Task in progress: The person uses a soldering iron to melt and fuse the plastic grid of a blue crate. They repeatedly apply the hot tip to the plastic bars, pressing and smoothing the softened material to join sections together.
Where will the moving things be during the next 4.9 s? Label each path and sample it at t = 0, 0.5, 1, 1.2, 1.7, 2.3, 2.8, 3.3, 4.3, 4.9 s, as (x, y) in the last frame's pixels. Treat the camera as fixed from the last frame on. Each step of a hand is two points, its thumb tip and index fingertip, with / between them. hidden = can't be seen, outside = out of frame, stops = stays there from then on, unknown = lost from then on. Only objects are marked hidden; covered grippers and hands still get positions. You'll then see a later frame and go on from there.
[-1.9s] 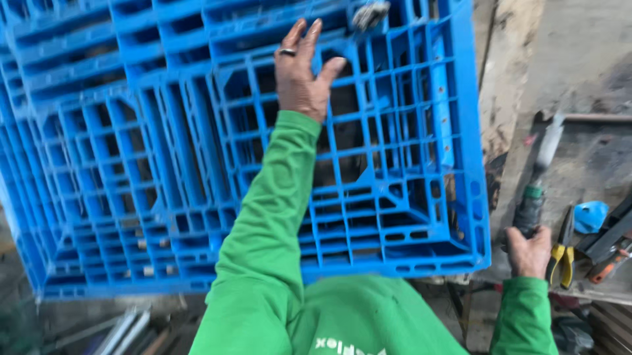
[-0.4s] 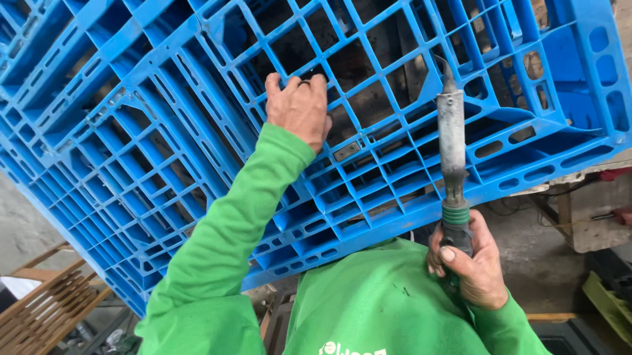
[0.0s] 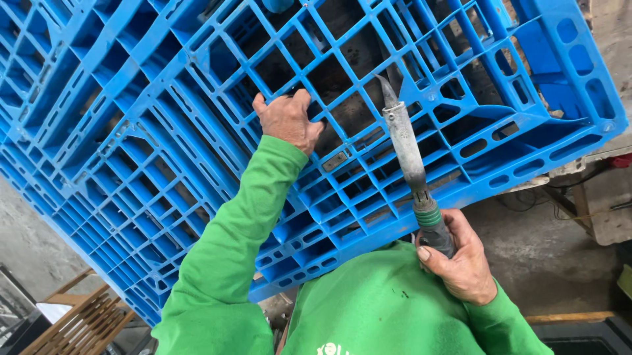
soldering iron with green and black handle: (421, 195) (408, 191) (387, 190) (386, 189) (382, 188) (384, 184) (393, 191) (388, 188) (403, 177) (404, 179)
right hand: (420, 250)/(426, 222) (414, 239)/(429, 198) (397, 229)/(408, 188) (393, 224)/(404, 185) (388, 219)/(401, 180) (391, 217)/(404, 178) (399, 219)/(408, 185) (396, 218)/(405, 184) (415, 212)/(425, 169) (412, 211)/(427, 170)

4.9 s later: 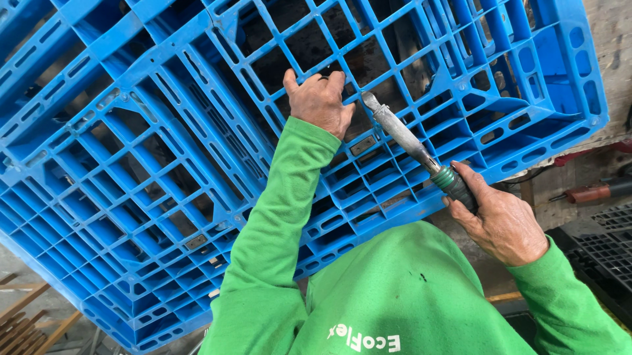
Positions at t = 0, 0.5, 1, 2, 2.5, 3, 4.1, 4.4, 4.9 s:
soldering iron with green and black handle: (436, 171) (437, 184) (428, 187) (421, 182) (419, 182) (416, 183) (415, 188) stops
left hand: (357, 107)/(343, 80) (351, 105)/(338, 82) (340, 111)/(331, 90) stops
right hand: (446, 203)/(459, 162) (457, 214)/(440, 191) (463, 206)/(419, 213) (453, 204)/(408, 211) (450, 206)/(406, 211) (448, 207)/(405, 212) (445, 212)/(404, 218) stops

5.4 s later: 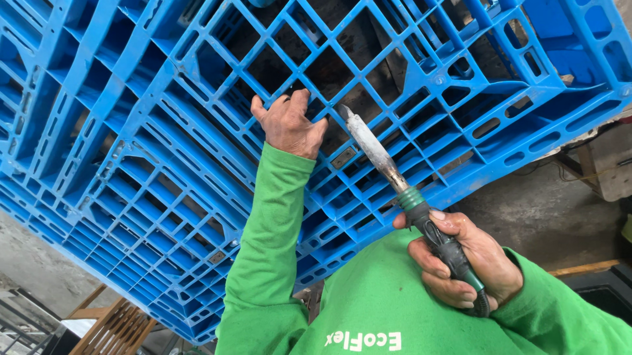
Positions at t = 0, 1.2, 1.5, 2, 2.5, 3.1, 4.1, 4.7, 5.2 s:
soldering iron with green and black handle: (406, 193) (554, 116) (551, 110) (540, 105) (546, 91) (466, 92) outside hidden hidden
left hand: (322, 115)/(309, 99) (332, 133)/(316, 100) (333, 129)/(316, 98) (333, 126)/(318, 100) (336, 124)/(319, 98) (336, 128)/(320, 101) (341, 116)/(322, 86) (351, 117)/(332, 88) (348, 116)/(328, 91)
right hand: (437, 212)/(396, 223) outside/(567, 97) outside/(559, 97) (624, 123)/(552, 94) (620, 120)/(555, 92) (540, 109)/(505, 73) outside unknown

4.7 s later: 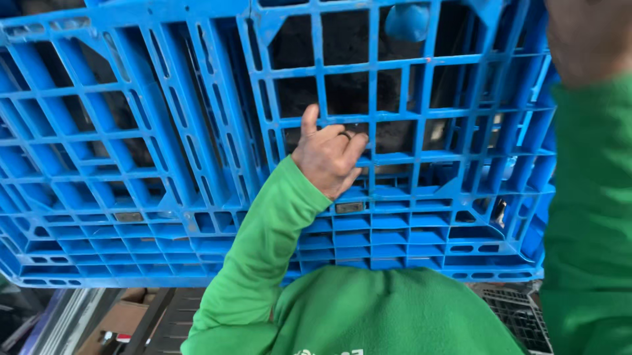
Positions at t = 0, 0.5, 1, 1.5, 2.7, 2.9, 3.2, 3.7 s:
small crumpled gray rag: hidden hidden hidden hidden (404, 219) (389, 223) (392, 232) (450, 212)
left hand: (357, 175)/(363, 143) (355, 174)/(359, 144) (353, 163)/(360, 142) (356, 171)/(361, 141) (354, 138)/(359, 111) (348, 134)/(354, 109) (355, 146)/(365, 120) (389, 187)/(410, 167)

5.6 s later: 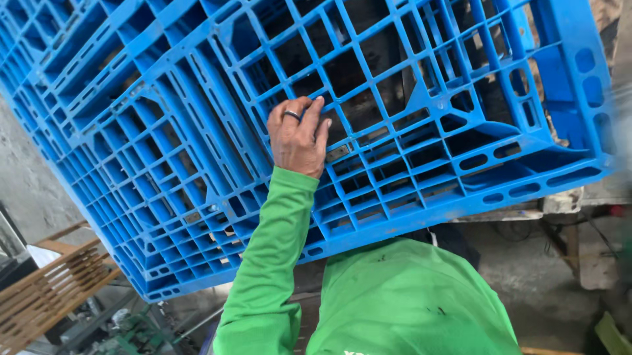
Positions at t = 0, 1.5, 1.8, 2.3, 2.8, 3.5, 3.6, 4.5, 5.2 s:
soldering iron with green and black handle: hidden (397, 174) (402, 174) (407, 177) (408, 176) (410, 177) (411, 177) (422, 176) (401, 166)

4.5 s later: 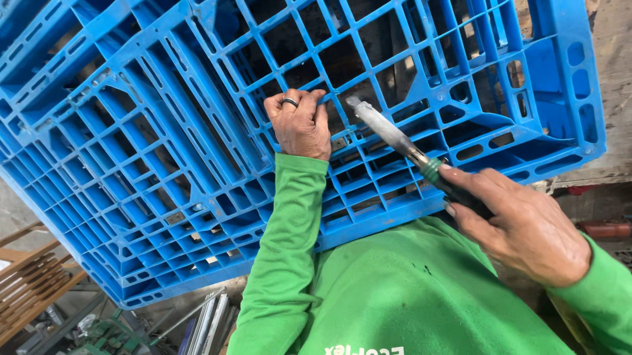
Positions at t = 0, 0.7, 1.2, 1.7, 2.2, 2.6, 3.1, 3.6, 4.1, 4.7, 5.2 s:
soldering iron with green and black handle: (425, 163) (403, 153) (396, 151) (395, 152) (397, 156) (402, 149) (402, 148) (405, 159) (413, 156) (405, 172) (386, 171)
right hand: (450, 216)/(448, 170) (454, 173)/(434, 201) (435, 169)/(430, 212) (436, 174)/(433, 218) (438, 173)/(434, 224) (451, 168)/(436, 195) (450, 171)/(406, 165) (439, 193)/(420, 166) (443, 209)/(441, 153) (430, 203)/(403, 197) (406, 205)/(388, 200)

